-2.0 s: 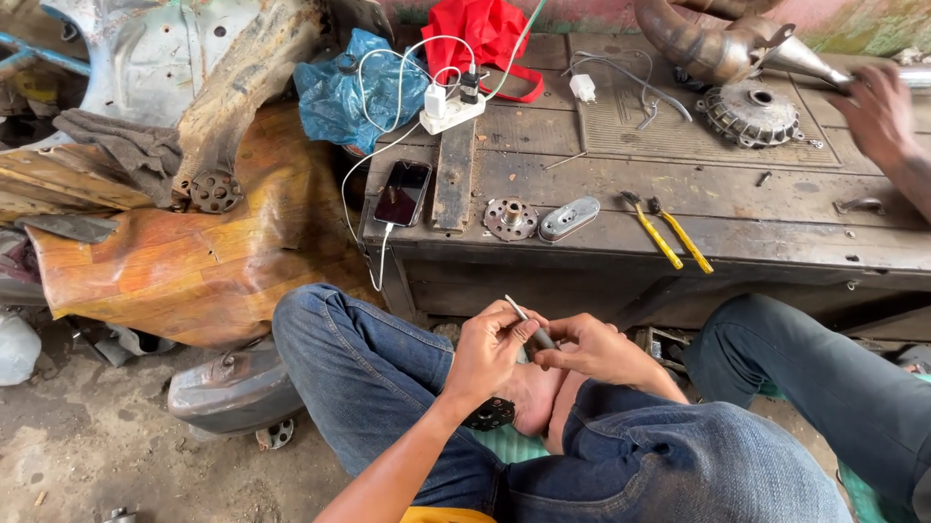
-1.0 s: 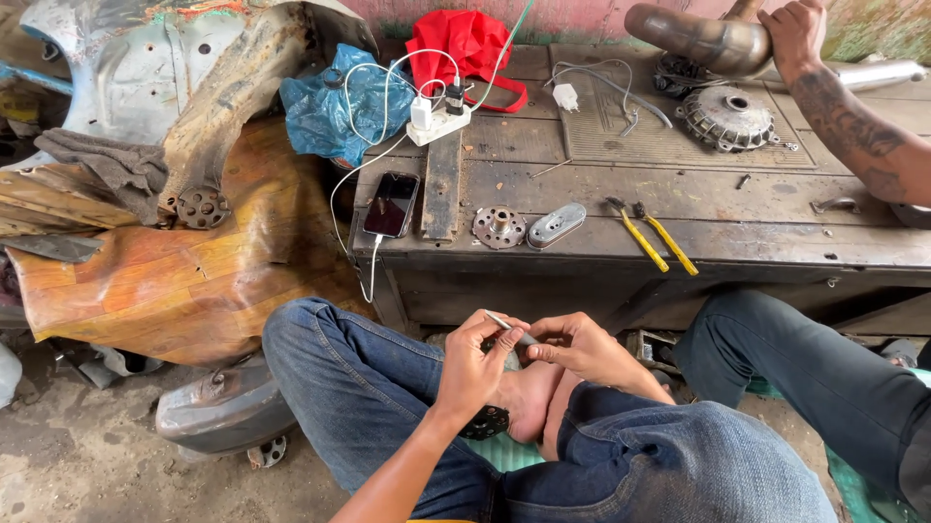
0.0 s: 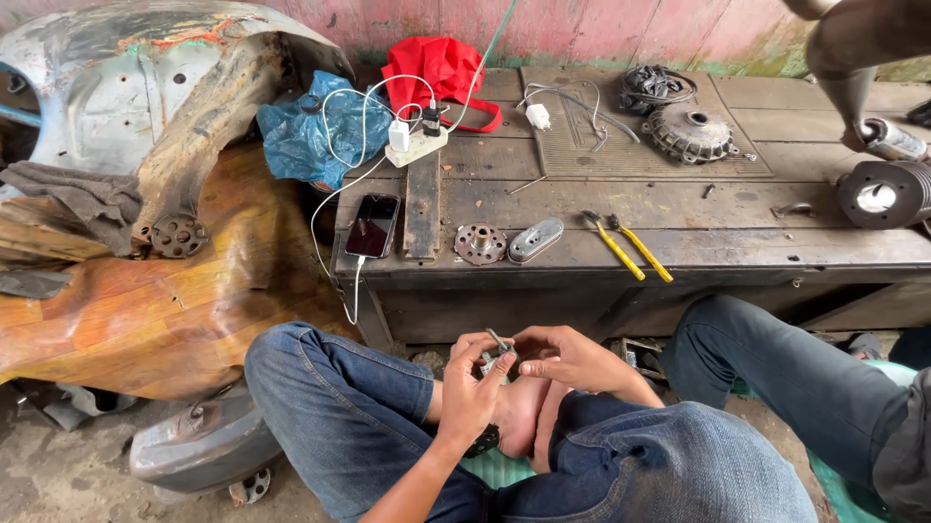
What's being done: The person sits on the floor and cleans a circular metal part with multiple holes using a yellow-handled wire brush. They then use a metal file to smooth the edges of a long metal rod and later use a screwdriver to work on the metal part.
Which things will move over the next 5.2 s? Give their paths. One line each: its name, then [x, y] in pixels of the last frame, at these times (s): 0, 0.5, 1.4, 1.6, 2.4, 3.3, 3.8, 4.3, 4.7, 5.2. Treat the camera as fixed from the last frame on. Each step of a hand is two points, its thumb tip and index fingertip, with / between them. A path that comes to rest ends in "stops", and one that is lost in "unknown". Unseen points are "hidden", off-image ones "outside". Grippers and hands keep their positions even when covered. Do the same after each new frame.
round metal plate with holes and central hub: [483, 439] [489, 421] [478, 370] [469, 362] [362, 409] [351, 433] [344, 438] [342, 451] [342, 464] [340, 463]
metal file with dark grey handle: [506, 350] [553, 311] [582, 302] [614, 290] [513, 390] [478, 390] [491, 398] [489, 409] [498, 426] [492, 424]
left hand: [517, 357]/[517, 345] [510, 424]/[498, 371] [463, 365]/[468, 362] [444, 354]/[462, 346] [354, 340]/[413, 348] [298, 393]/[401, 313] [291, 403]/[366, 354] [290, 415]/[368, 366] [287, 430]/[367, 376] [286, 431]/[367, 381]
right hand: [520, 371]/[509, 356] [552, 331]/[540, 329] [581, 323]/[568, 308] [616, 321]/[600, 304] [593, 433]/[572, 397] [532, 452]/[445, 385] [536, 437]/[445, 380] [537, 474]/[472, 395] [524, 466]/[459, 404] [528, 474]/[456, 408]

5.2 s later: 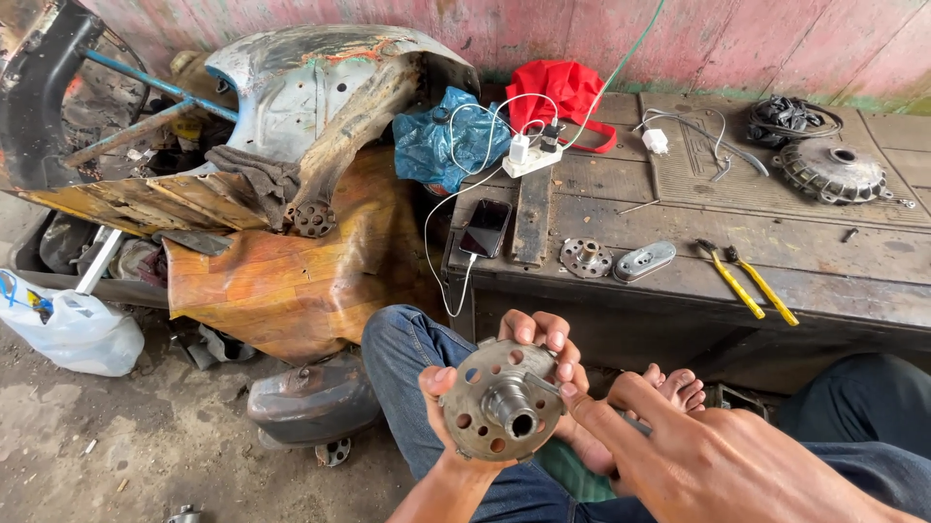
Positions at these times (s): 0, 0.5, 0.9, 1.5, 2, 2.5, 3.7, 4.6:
round metal plate with holes and central hub: [502, 401] [497, 404] [505, 413] [502, 410] [507, 420] [505, 424] [493, 430] [567, 493]
metal file with dark grey handle: [611, 411] [613, 402] [606, 399] [599, 394] [610, 401] [613, 403] [634, 407] outside
left hand: [450, 371]/[519, 343] [440, 377]/[512, 345] [441, 401]/[502, 345] [437, 387]/[497, 341] [443, 396]/[509, 356] [444, 399]/[508, 359] [438, 403]/[503, 366] [563, 482]/[585, 458]
right hand: [642, 465]/[579, 389] [648, 458]/[583, 375] [635, 441]/[585, 368] [640, 455]/[589, 377] [643, 455]/[594, 381] [651, 450]/[596, 386] [659, 474]/[601, 391] outside

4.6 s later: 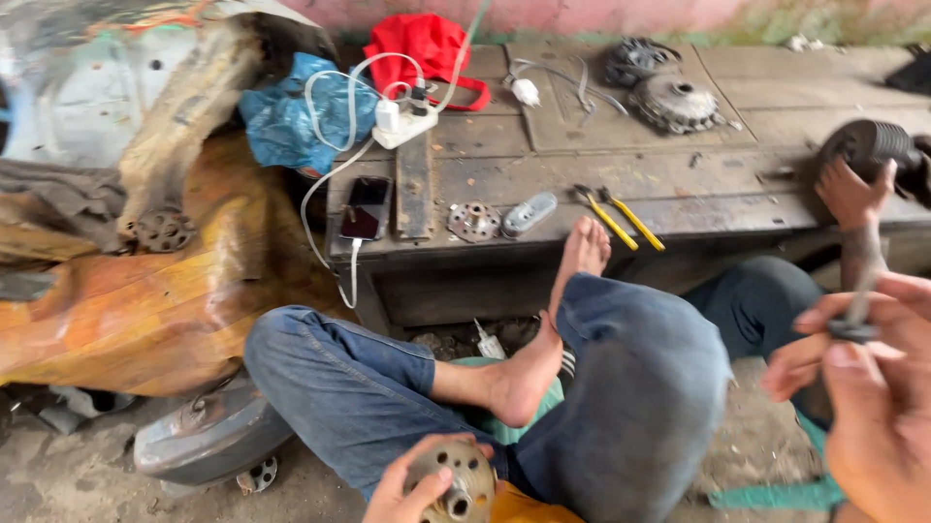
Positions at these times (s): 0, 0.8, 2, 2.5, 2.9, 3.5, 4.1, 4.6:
round metal plate with holes and central hub: [452, 484] [600, 370] [576, 366] [575, 358] stops
metal file with dark grey handle: [854, 325] outside [611, 208] [593, 208] stops
thin metal needle file: hidden hidden hidden hidden [623, 242] [647, 380] [631, 378] [638, 385]
left hand: [446, 474]/[469, 442] [581, 329]/[598, 316] [606, 399]/[577, 323] [616, 403]/[565, 308] [610, 403]/[564, 308] [618, 390]/[576, 314] [612, 389]/[581, 319] [612, 390]/[583, 319]
right hand: [844, 343]/[871, 280] [826, 385]/[805, 330] [599, 237]/[615, 236] [605, 232]/[619, 239] [621, 244]/[635, 252] [672, 413]/[675, 403] [627, 425]/[643, 416] [632, 415]/[645, 419]

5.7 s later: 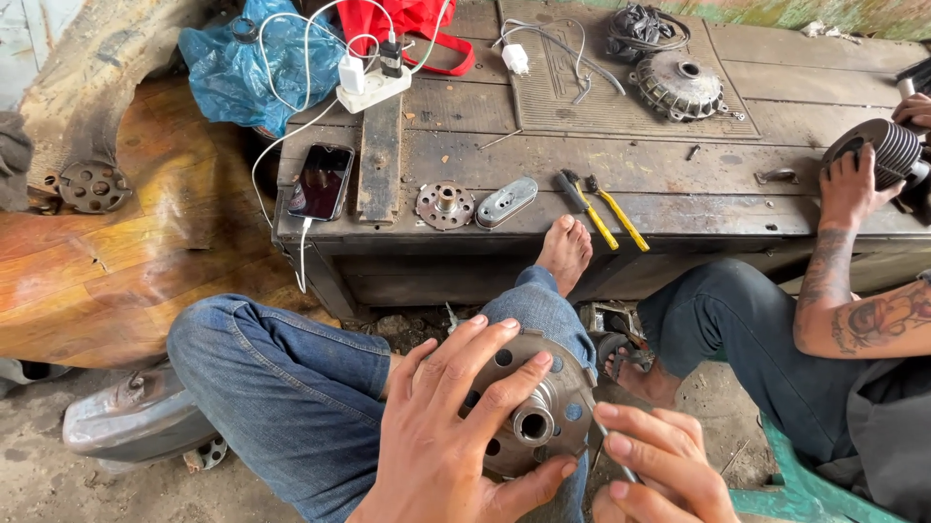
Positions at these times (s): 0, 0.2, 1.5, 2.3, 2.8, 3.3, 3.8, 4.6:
thin metal needle file: [612, 447] [613, 454] [606, 459] [601, 448] [603, 457] [598, 439] [600, 439] [601, 429]
right hand: [603, 464]/[624, 489] [595, 480]/[623, 494] [591, 478]/[612, 498] [585, 472]/[611, 497] [584, 473]/[609, 497] [586, 471]/[609, 490] stops

